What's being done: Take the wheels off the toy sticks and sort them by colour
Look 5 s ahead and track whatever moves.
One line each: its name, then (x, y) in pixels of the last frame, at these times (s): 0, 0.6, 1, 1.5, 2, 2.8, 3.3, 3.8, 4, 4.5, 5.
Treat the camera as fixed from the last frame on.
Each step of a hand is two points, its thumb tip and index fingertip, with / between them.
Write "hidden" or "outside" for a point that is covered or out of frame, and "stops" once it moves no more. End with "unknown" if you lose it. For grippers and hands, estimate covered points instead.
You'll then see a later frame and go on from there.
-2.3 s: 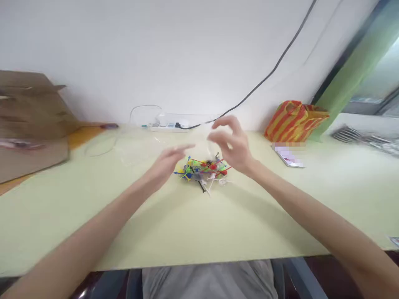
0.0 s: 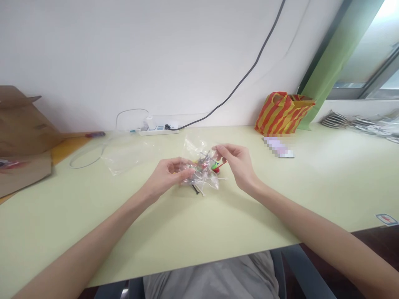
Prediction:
clear plastic bag: (198, 162) (201, 144) (185, 139) (126, 146) (129, 148) (135, 154) stops
pile of colourful toy sticks with wheels: (199, 171) (199, 171) (199, 171) (199, 171) (199, 171) (197, 171) (198, 163) (202, 161) (200, 162) stops
white toy stick: hidden hidden hidden hidden hidden hidden hidden hidden (206, 167) (197, 171) (197, 188)
white toy wheel: hidden hidden hidden hidden hidden hidden hidden hidden hidden (198, 172) (202, 185)
left hand: (197, 171)/(196, 169) (186, 161)/(179, 174) (173, 150)/(173, 155) (115, 148)/(119, 145) (131, 162)/(132, 161) (188, 170)/(191, 154) (195, 170)/(196, 157) (193, 171)/(199, 160) (193, 171)/(200, 161) (197, 175)/(199, 170) (201, 186)/(203, 190)
right hand: (218, 145)/(213, 152) (226, 136)/(222, 145) (216, 147)/(212, 142) (220, 153)/(217, 150) (219, 155)/(214, 154) (200, 177)/(195, 159) (204, 171)/(199, 156) (208, 167)/(209, 168) (208, 160)/(207, 163) (197, 166)/(200, 177) (198, 180)/(201, 182)

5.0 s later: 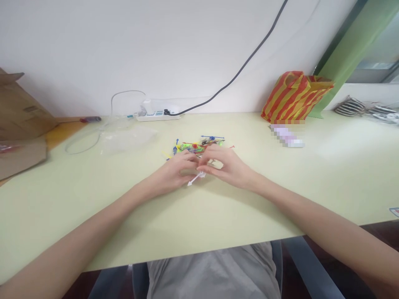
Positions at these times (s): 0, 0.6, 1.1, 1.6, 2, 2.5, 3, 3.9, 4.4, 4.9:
white toy stick: (197, 177) (193, 178) (192, 178) (193, 180) (194, 180) (200, 179) (200, 174) (196, 158) (196, 162) (197, 159)
white toy wheel: (202, 174) (199, 178) (199, 180) (200, 182) (201, 181) (200, 181) (200, 176) (200, 162) (199, 165) (199, 161)
left hand: (201, 175)/(203, 179) (203, 183)/(203, 179) (203, 183)/(197, 184) (206, 184)/(199, 186) (205, 184)/(203, 185) (202, 183)/(194, 186) (200, 178)/(192, 181) (202, 165)/(201, 167) (203, 172)/(201, 168) (202, 166)/(201, 162)
right hand: (198, 168)/(202, 171) (203, 176)/(203, 180) (201, 178)/(202, 183) (201, 183)/(203, 184) (204, 180)/(206, 184) (203, 179)/(204, 182) (199, 176)/(206, 178) (197, 167)/(204, 167) (199, 166)/(205, 170) (200, 163)/(205, 165)

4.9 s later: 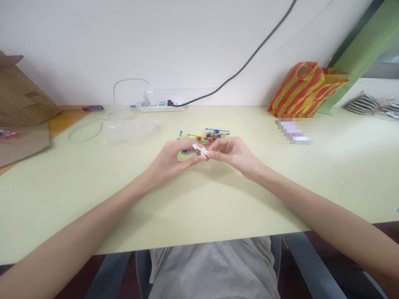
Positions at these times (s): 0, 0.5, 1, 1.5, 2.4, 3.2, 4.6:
white toy stick: (201, 150) (206, 155) (210, 159) (212, 156) (222, 149) (222, 142) (148, 132)
white toy wheel: (203, 153) (204, 157) (207, 158) (207, 157) (200, 154) (213, 180) (212, 182)
left hand: (206, 157)/(204, 155) (207, 164)/(207, 164) (209, 163)/(208, 166) (206, 162)/(212, 159) (204, 160)/(203, 153) (214, 187)/(202, 182) (149, 133)/(145, 137)
right hand: (204, 155)/(209, 157) (203, 158)/(204, 159) (204, 160)/(209, 160) (202, 158)/(212, 155) (216, 143)/(221, 146) (215, 138)/(221, 142) (209, 154)/(203, 150)

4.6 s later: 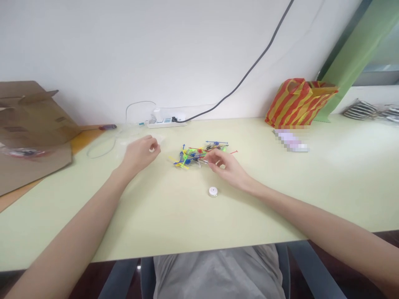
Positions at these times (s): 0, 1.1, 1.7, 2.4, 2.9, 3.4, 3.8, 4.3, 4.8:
white toy stick: (157, 147) (163, 160) stops
white toy stick: hidden hidden hidden (216, 149) (208, 165) (203, 163) stops
white toy wheel: hidden hidden hidden (218, 154) (208, 167) (205, 165) stops
left hand: (158, 147)/(154, 151) (161, 156)/(156, 159) (190, 164)/(192, 166) (200, 166)/(198, 170) (212, 172)/(212, 172) (210, 168)/(208, 171) (208, 165)/(206, 172) (207, 164)/(204, 174) (205, 163)/(202, 174)
right hand: (210, 165)/(205, 161) (213, 165)/(206, 169) (223, 155)/(222, 154) (217, 155)/(223, 157) (209, 171)/(212, 171) (208, 167)/(201, 165) (205, 162)/(204, 162) (203, 167)/(208, 167) (202, 168)/(207, 166)

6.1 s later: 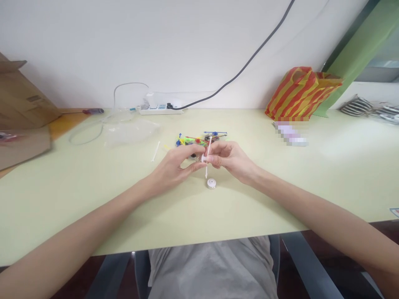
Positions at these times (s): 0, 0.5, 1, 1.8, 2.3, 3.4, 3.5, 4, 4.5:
white toy stick: (209, 157) (208, 161) (210, 163) (216, 162) (220, 146) stops
white toy wheel: (204, 159) (204, 162) (204, 163) (198, 160) (201, 166) (200, 182) stops
left hand: (207, 164)/(207, 158) (205, 168)/(209, 162) (206, 170)/(209, 169) (200, 164)/(196, 162) (202, 169)/(207, 169) (203, 188)/(196, 184) (204, 189)/(196, 184) (205, 189)/(196, 184) (207, 193)/(198, 183)
right hand: (204, 161)/(207, 158) (206, 161)/(209, 160) (204, 163)/(211, 161) (211, 166)/(216, 164) (213, 144)/(217, 146) stops

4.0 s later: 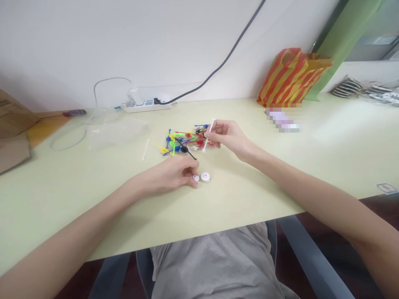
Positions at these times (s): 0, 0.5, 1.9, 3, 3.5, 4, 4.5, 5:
white toy stick: (208, 135) (207, 136) (146, 147) hidden (135, 147) stops
white toy stick with wheel: hidden hidden (194, 149) (191, 135) (186, 142) (189, 147) (190, 148) (186, 166)
left hand: (199, 184)/(189, 180) (200, 188)/(191, 179) (148, 151)/(139, 157) (176, 141)/(176, 144) (189, 148)/(190, 147) (190, 154)/(191, 158) (195, 157)/(194, 151) (191, 166)/(191, 163)
right hand: (200, 135)/(209, 137) (199, 135)/(209, 137) (206, 148)/(197, 153) (197, 142)/(202, 147) (192, 149)/(195, 146) (187, 152)/(195, 149) (193, 153)/(195, 151) (189, 168)/(183, 171)

